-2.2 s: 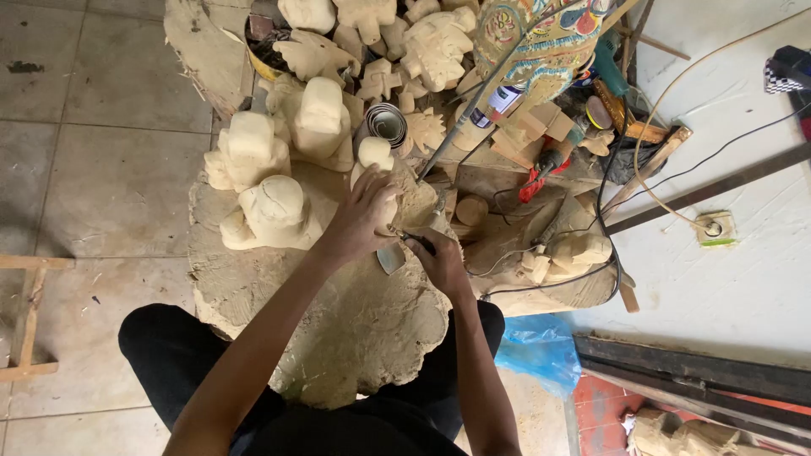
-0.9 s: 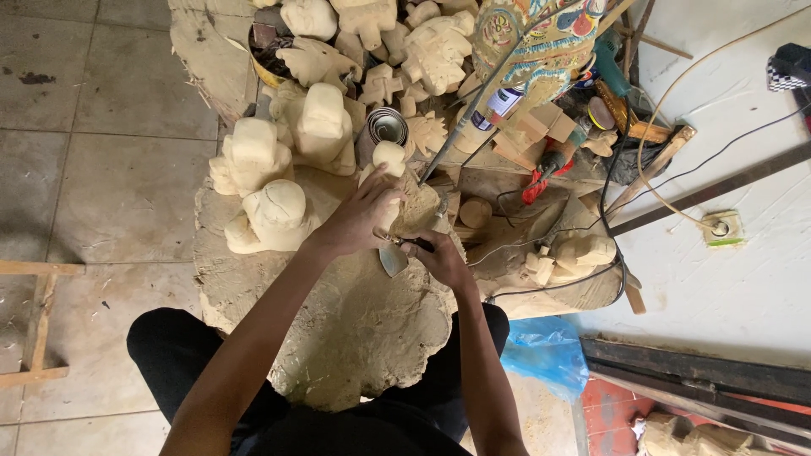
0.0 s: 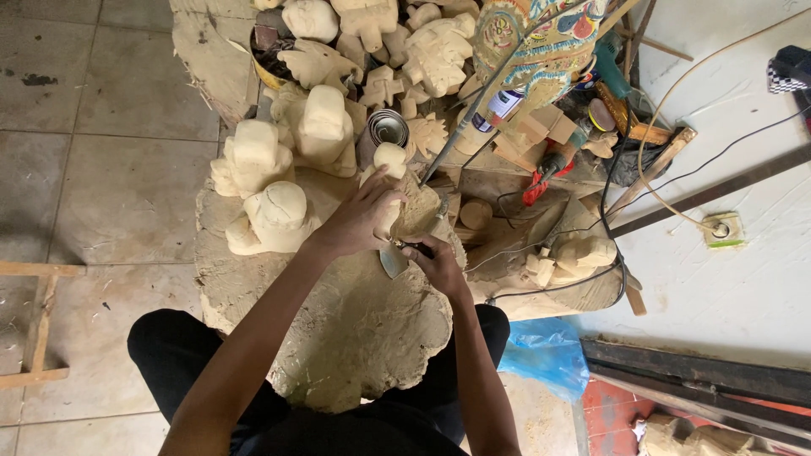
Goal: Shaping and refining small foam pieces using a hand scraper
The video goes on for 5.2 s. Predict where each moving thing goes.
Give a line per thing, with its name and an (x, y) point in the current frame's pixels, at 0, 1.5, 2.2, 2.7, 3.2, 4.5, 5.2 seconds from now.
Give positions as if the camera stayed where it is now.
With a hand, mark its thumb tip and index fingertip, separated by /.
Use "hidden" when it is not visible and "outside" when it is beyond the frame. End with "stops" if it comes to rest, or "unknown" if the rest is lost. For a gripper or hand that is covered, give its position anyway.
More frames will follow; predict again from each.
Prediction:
left hand: (387, 242)/(402, 199) (398, 248)/(406, 199) (400, 249)/(407, 203) (394, 250)/(404, 203) (390, 250)/(400, 199) (383, 235)/(382, 187) (387, 241)/(385, 185)
right hand: (401, 246)/(399, 239) (412, 234)/(414, 234) (414, 233)/(416, 228) (405, 244)/(407, 241) (410, 232)/(414, 228) (399, 227)/(406, 224) (408, 228)/(412, 228)

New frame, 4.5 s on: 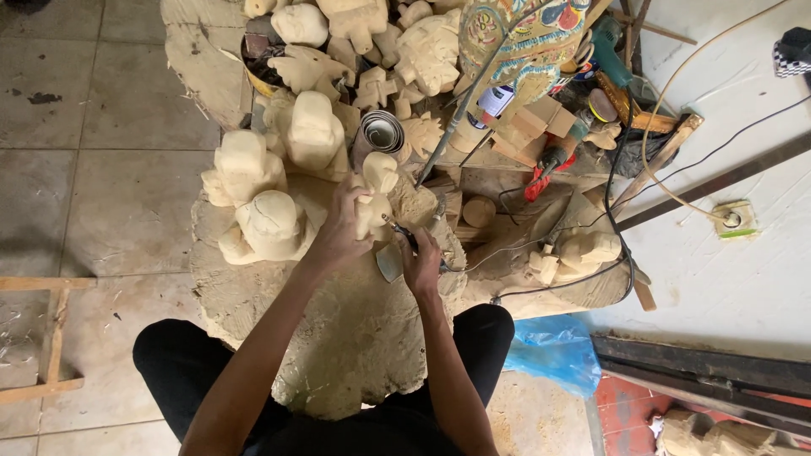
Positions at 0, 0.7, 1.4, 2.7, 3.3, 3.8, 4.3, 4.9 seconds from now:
black corded rotary carving tool: (409, 238) (413, 238) (404, 256) (416, 256) (415, 257) (406, 258) (414, 257) (415, 247)
left hand: (375, 240)/(371, 191) (379, 246)/(375, 189) (374, 246)/(368, 195) (374, 244)/(354, 198) (376, 246)/(357, 196) (375, 242)/(349, 195) (372, 245)/(356, 197) (372, 246)/(361, 198)
right hand: (392, 231)/(399, 227) (401, 232)/(406, 231) (385, 250)/(390, 243) (405, 247)/(406, 244) (404, 250)/(405, 247) (392, 253)/(393, 252) (400, 250)/(401, 245) (403, 237)/(407, 237)

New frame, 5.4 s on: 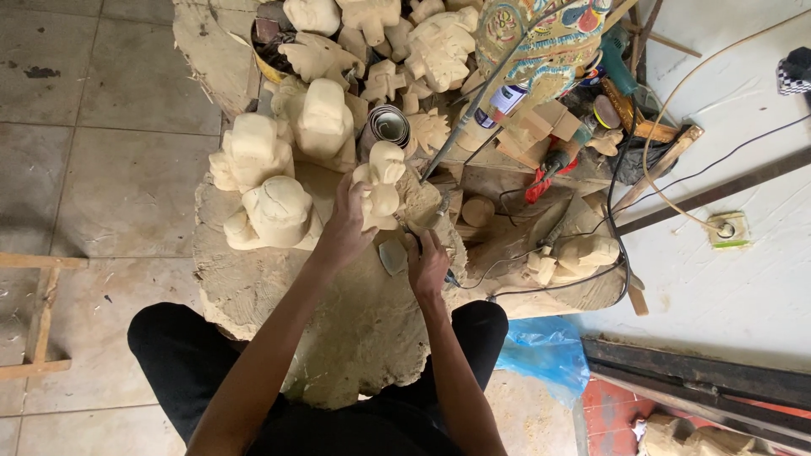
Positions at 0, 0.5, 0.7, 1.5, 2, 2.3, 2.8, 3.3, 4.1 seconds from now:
right hand: (405, 231)/(409, 233) (400, 240)/(402, 234) (402, 239)/(404, 234) (399, 243)/(400, 235) (398, 247)/(398, 238) (404, 235)/(407, 232) (415, 229)/(416, 229) (408, 236)/(408, 229) (410, 235)/(409, 227)

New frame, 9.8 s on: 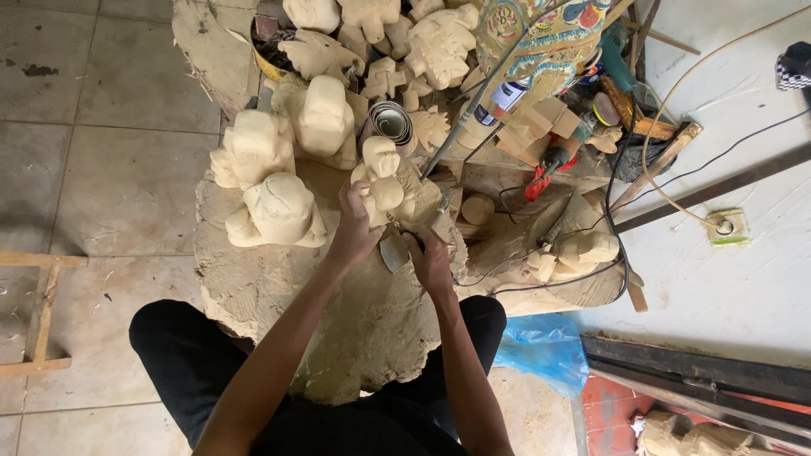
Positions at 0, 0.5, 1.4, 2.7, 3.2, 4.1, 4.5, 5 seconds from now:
left hand: (385, 229)/(368, 186) (385, 228)/(369, 185) (382, 235)/(370, 186) (381, 233)/(373, 185) (388, 232)/(385, 186) stops
right hand: (401, 231)/(403, 228) (401, 232)/(401, 227) (390, 232)/(390, 231) (389, 233)/(394, 239) (399, 236)/(406, 247) (404, 233)/(404, 235) (395, 225)/(392, 223) (399, 223)/(401, 212)

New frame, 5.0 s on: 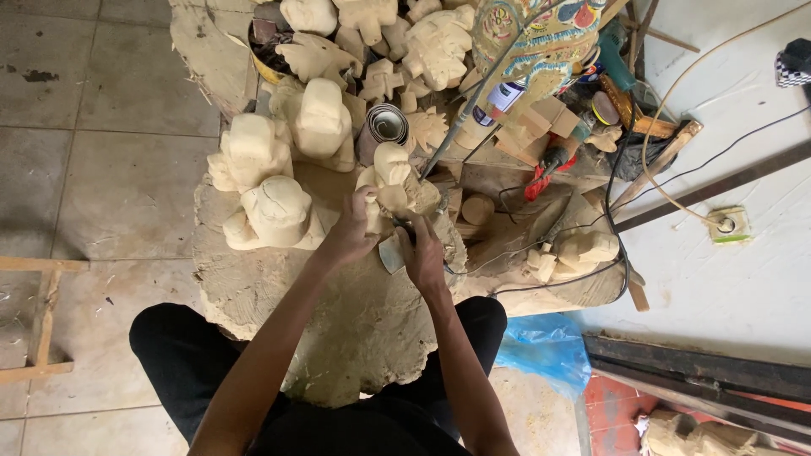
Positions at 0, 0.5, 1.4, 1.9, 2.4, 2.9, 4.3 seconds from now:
black corded rotary carving tool: (408, 231) (410, 227) (409, 233) (410, 228) (410, 237) (413, 226) (428, 222)
right hand: (396, 225)/(399, 214) (404, 228)/(407, 222) (403, 232)/(404, 226) (403, 225)/(405, 221) (404, 234)/(403, 229) (406, 224)/(406, 221) (423, 216)/(421, 212)

